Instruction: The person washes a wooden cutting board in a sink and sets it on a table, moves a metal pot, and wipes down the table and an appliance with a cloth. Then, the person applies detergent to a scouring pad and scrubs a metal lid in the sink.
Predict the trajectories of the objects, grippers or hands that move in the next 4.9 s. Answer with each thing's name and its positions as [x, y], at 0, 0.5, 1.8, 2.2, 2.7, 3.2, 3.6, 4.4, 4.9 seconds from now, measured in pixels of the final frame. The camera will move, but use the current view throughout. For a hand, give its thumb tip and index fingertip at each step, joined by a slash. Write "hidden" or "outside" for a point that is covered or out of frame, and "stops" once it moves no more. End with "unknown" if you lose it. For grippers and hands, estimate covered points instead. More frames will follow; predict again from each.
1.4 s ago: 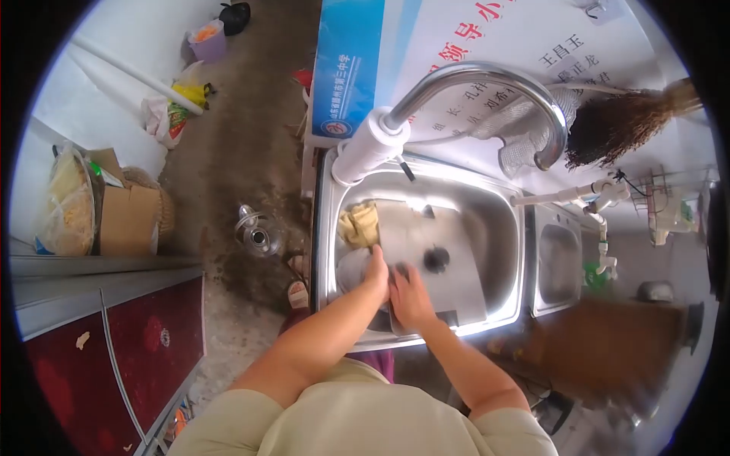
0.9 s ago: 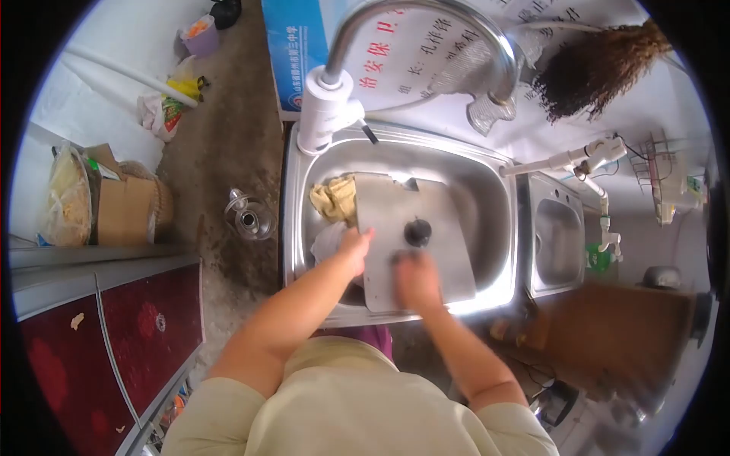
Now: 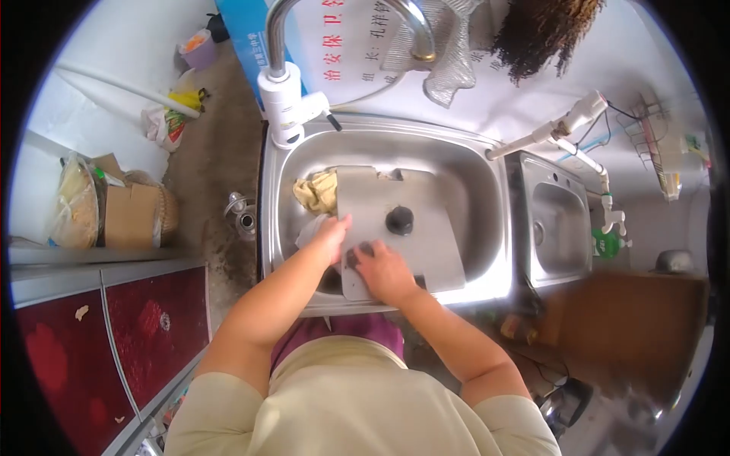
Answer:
dark gray scouring pad: [362, 254] [361, 291] [368, 178] [373, 166] [379, 186] [375, 171] [381, 157] [394, 203] [428, 188]
left hand: [349, 214]/[356, 217] [348, 210]/[356, 215] [353, 216]/[357, 213] [349, 213]/[351, 214] [335, 116]/[342, 123] [327, 125]/[326, 129] [367, 128]/[387, 142] [361, 247]/[356, 229] [324, 151]/[353, 157]
right hand: [369, 267]/[366, 249] [366, 290]/[350, 280] [363, 187]/[364, 183] [365, 175]/[368, 173] [390, 162]/[374, 161] [390, 150]/[370, 146] [382, 149]/[383, 138] [392, 219]/[399, 192] [416, 201]/[431, 186]

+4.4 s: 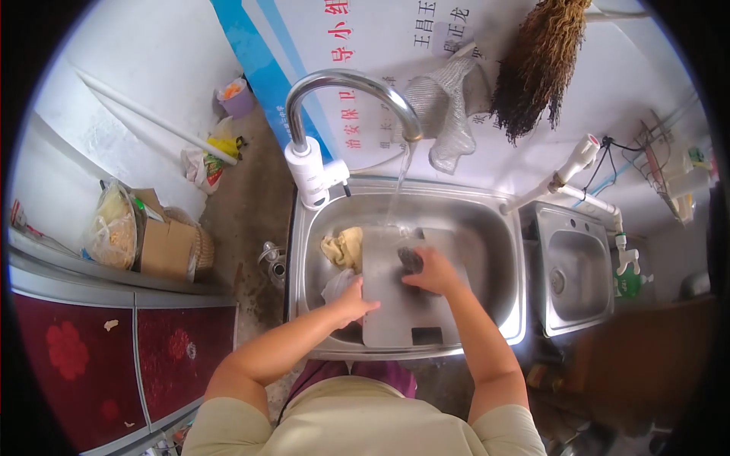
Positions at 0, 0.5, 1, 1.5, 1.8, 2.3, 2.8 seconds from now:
square metal lid with black knob: [414, 288] [415, 284] [409, 263] [412, 263] [403, 259] [397, 262] [394, 262]
dark gray scouring pad: [411, 261] [442, 247] [433, 243] [439, 240] [427, 234] [420, 242] [423, 248]
left hand: [379, 301]/[376, 284] [343, 217]/[370, 222] [387, 222]/[387, 199] [364, 238]/[366, 216] [357, 244]/[356, 223] [354, 243]/[349, 226] [354, 240]/[349, 227]
right hand: [409, 277]/[416, 251] [429, 260]/[446, 245] [424, 242]/[442, 232] [435, 236]/[441, 223] [423, 234]/[425, 224] [427, 237]/[427, 230] [426, 248]/[427, 239]

